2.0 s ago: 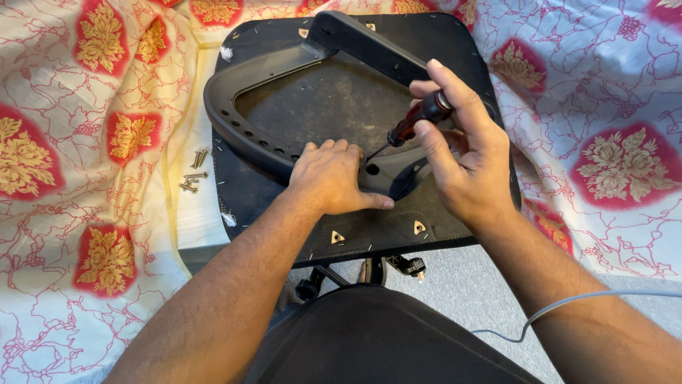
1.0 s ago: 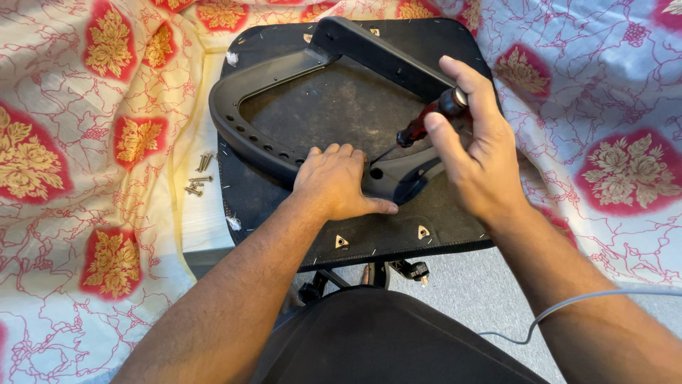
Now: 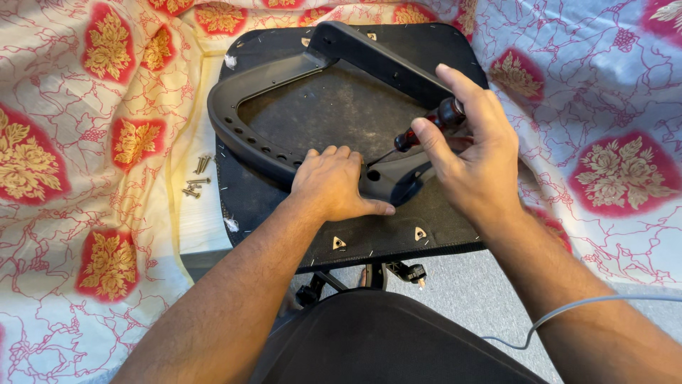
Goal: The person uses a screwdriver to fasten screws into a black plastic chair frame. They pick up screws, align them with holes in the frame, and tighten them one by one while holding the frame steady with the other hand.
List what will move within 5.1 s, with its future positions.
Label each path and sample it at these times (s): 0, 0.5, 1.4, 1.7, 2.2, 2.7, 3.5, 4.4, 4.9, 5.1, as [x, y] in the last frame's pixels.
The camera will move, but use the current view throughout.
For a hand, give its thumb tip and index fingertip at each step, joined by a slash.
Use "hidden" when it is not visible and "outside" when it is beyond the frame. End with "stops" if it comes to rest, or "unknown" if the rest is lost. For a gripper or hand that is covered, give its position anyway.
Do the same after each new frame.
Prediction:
red and black screwdriver: [418, 132] [412, 127] [424, 130] [417, 131] [401, 123] [405, 127] [395, 124] [403, 122] [406, 121] [408, 117]
right hand: [419, 130]/[443, 70] [416, 133]/[432, 68] [425, 120]/[447, 69] [417, 125]/[435, 75] [404, 126]/[414, 57] [409, 133]/[422, 75] [391, 127]/[406, 83] [407, 123]/[416, 74] [408, 117]/[426, 75] [404, 116]/[427, 73]

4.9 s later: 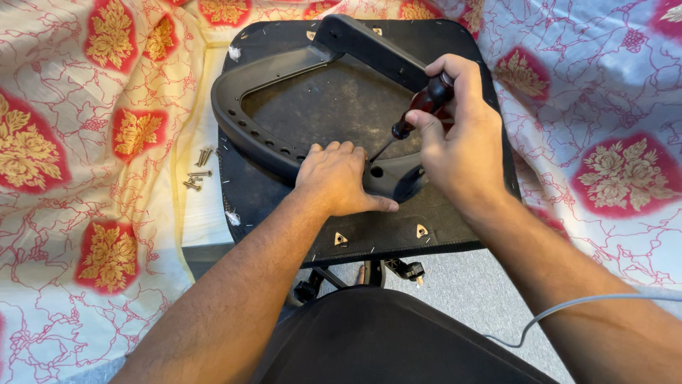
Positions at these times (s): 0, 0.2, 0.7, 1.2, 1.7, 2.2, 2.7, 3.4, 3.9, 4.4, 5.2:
red and black screwdriver: [412, 117] [415, 114] [521, 117] [482, 127] [459, 133] [456, 139] [459, 145] [435, 127] [442, 117] [439, 118] [424, 128]
small dark screw: hidden hidden hidden hidden hidden [193, 185] hidden hidden [320, 143] [321, 145] [302, 139]
left hand: [396, 215]/[357, 168] [395, 215]/[357, 166] [362, 201]/[344, 158] [406, 168]/[373, 139] [189, 180]/[184, 177] [195, 193]/[182, 190] [185, 189]/[179, 192] [298, 141]/[299, 135] [311, 146]/[310, 141] [311, 149]/[315, 140] [306, 144]/[304, 129]
right hand: [414, 114]/[434, 71] [411, 112]/[436, 69] [544, 104]/[604, 63] [497, 119]/[548, 73] [480, 122]/[522, 83] [475, 129]/[517, 88] [478, 136]/[522, 93] [463, 120]/[515, 76] [475, 106]/[532, 58] [469, 111]/[524, 60] [457, 126]/[500, 80]

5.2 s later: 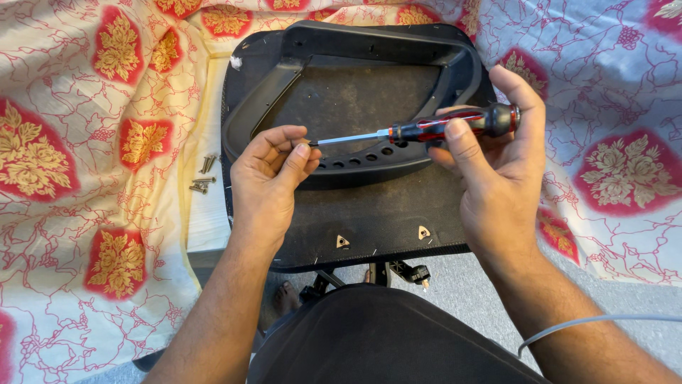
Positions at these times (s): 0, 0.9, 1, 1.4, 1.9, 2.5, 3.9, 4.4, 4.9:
red and black screwdriver: [421, 130] [410, 116] [400, 112] [378, 107] [372, 109] stops
small dark screw: [303, 143] [345, 158] [338, 157] [324, 158] stops
left hand: [306, 148]/[304, 133] [338, 178]/[306, 144] [336, 185]/[304, 162] [338, 191]/[314, 165] [336, 192]/[313, 164] [338, 192]/[315, 166] [338, 192]/[316, 166] [340, 190]/[315, 166] [317, 159]/[317, 159]
right hand: [453, 128]/[494, 81] [418, 111]/[450, 71] [405, 106]/[435, 66] [380, 98]/[404, 51] [375, 99]/[398, 55] [367, 103]/[384, 50] [370, 98]/[389, 46] stops

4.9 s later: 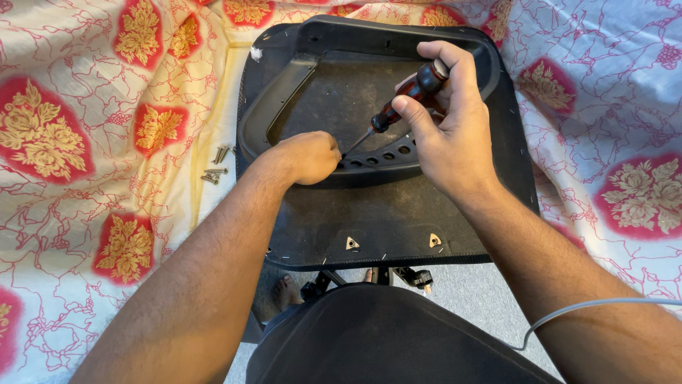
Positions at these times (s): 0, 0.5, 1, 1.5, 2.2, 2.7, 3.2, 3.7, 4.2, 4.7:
red and black screwdriver: [395, 110] [395, 111] [404, 107] [401, 106] [397, 105] [387, 97] [369, 85] [368, 92] [367, 98] [360, 93]
left hand: [334, 156]/[333, 156] [335, 156]/[335, 159] [340, 155]/[334, 156] [340, 154]/[335, 154] [337, 155]/[337, 156] [335, 154]/[337, 153] [334, 154]/[334, 154] [352, 186]/[332, 151] stops
right hand: [399, 102]/[422, 50] [397, 103]/[423, 52] [409, 97]/[439, 46] [404, 97]/[431, 46] [399, 96]/[424, 46] [383, 87]/[411, 24] [369, 56]/outside [371, 71]/[380, 11] [370, 87]/[384, 29] [351, 91]/[353, 37]

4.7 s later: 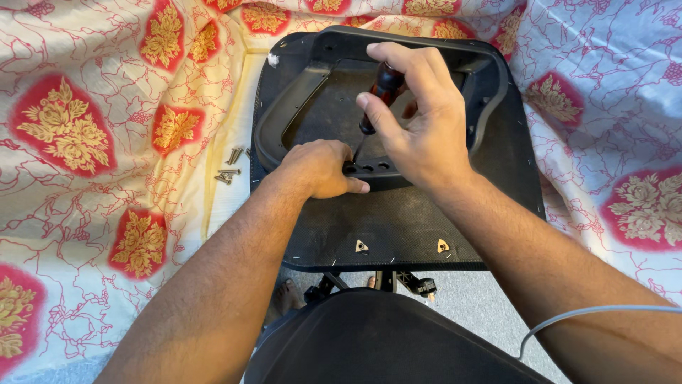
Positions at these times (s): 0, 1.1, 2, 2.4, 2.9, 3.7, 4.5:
right hand: [368, 102]/[374, 50] [378, 91]/[391, 38] [373, 94]/[386, 21] [371, 94]/[379, 22] [372, 94]/[387, 38] [378, 89]/[387, 34] [376, 90]/[390, 43]

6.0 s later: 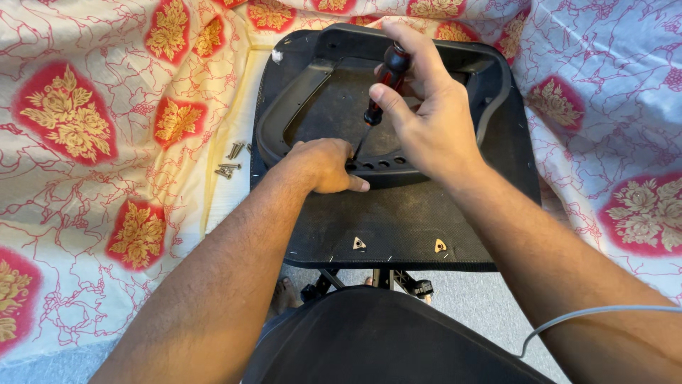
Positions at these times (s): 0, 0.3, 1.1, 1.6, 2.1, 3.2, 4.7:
red and black screwdriver: [379, 100] [389, 102] [463, 124] [481, 129] [483, 133] [460, 136] [477, 132]
black plastic chair armrest frame: [382, 106] [382, 105] [396, 113] [399, 100] [400, 104] [389, 107] [392, 102]
left hand: [365, 191]/[345, 157] [366, 192]/[346, 156] [374, 198]/[342, 179] [413, 186]/[379, 174] [406, 202]/[378, 187] [378, 179]/[366, 166] [231, 157]/[228, 153]
right hand: [378, 95]/[391, 30] [383, 95]/[404, 38] [477, 112]/[534, 67] [495, 120]/[557, 76] [492, 123]/[557, 78] [461, 132]/[519, 79] [478, 127]/[544, 79]

